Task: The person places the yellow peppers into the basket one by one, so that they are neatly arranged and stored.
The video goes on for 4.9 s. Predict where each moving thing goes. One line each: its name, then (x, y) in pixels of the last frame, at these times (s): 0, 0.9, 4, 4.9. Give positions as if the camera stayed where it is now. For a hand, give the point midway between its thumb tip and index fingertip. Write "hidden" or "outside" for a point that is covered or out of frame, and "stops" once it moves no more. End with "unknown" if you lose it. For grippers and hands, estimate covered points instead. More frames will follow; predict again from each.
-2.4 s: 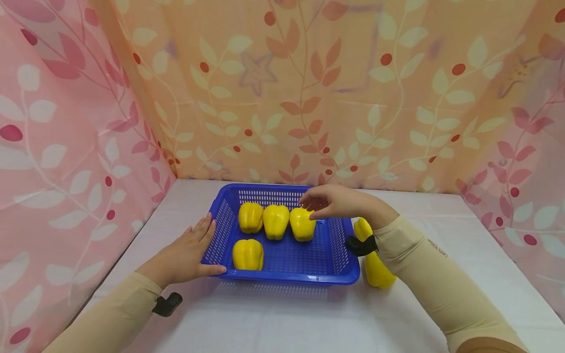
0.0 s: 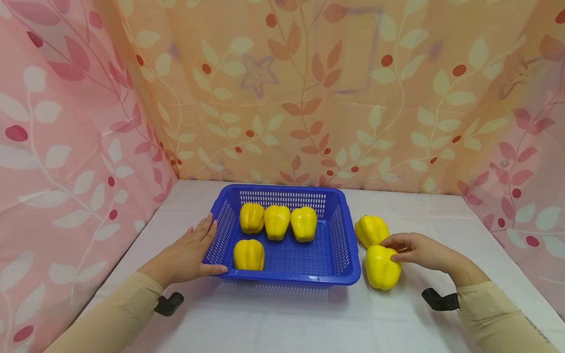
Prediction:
yellow bell pepper: (382, 267) (381, 269) (355, 218) (313, 216)
right hand: (385, 253) (386, 266) (362, 215) (319, 214)

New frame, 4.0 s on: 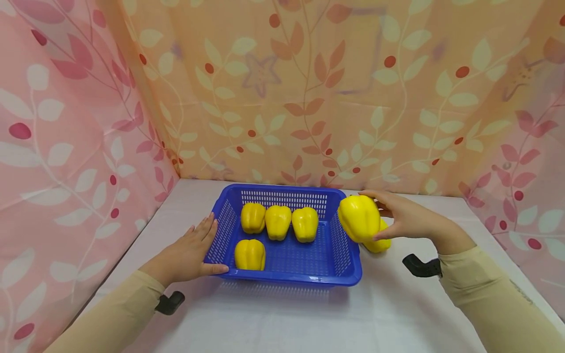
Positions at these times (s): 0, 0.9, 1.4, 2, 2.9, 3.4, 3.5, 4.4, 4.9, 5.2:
yellow bell pepper: (359, 219) (317, 217) (304, 225) (291, 232) (281, 251) (282, 254) (283, 254) (287, 254) (282, 256) (280, 256)
right hand: (364, 216) (321, 215) (306, 222) (292, 230) (281, 250) stops

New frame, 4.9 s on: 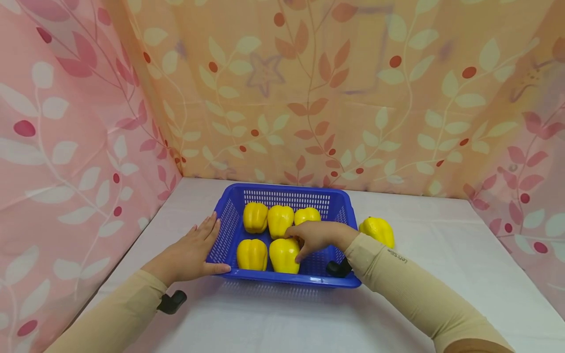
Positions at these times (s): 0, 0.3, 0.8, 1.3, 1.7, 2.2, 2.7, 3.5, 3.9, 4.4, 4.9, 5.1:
right hand: (287, 252) (286, 253) (284, 254) (283, 253) (282, 252) (281, 252) (283, 247) (301, 226) (319, 219) (352, 214) (377, 213) (380, 214)

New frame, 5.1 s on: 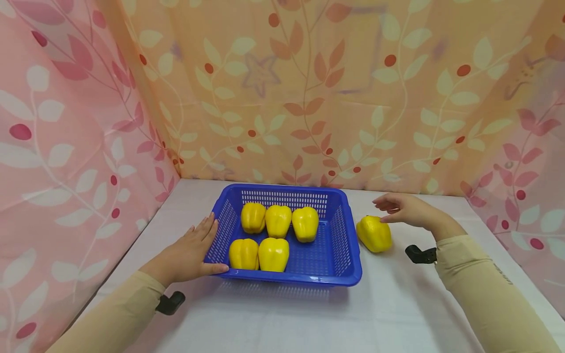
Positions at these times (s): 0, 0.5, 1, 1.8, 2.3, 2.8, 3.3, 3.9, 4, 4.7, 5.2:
yellow bell pepper: (374, 234) (374, 234) (374, 234) (374, 236) (372, 236) (372, 235) (378, 230) (380, 217) (379, 215) (364, 200) (338, 200)
right hand: (376, 213) (380, 220) (380, 228) (381, 232) (377, 234) (376, 233) (382, 228) (385, 215) (384, 213) (367, 198) (342, 198)

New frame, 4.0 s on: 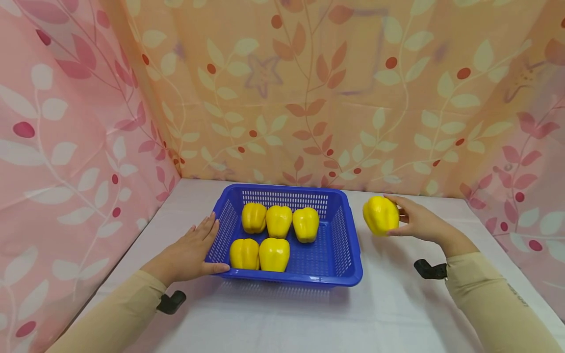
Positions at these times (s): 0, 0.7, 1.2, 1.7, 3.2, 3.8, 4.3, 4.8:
yellow bell pepper: (380, 216) (366, 200) (340, 200) (319, 208) (304, 237) (306, 246) (308, 256) (312, 259)
right hand: (385, 214) (368, 199) (343, 198) (321, 206) (303, 236) (305, 246) (307, 258) (310, 257)

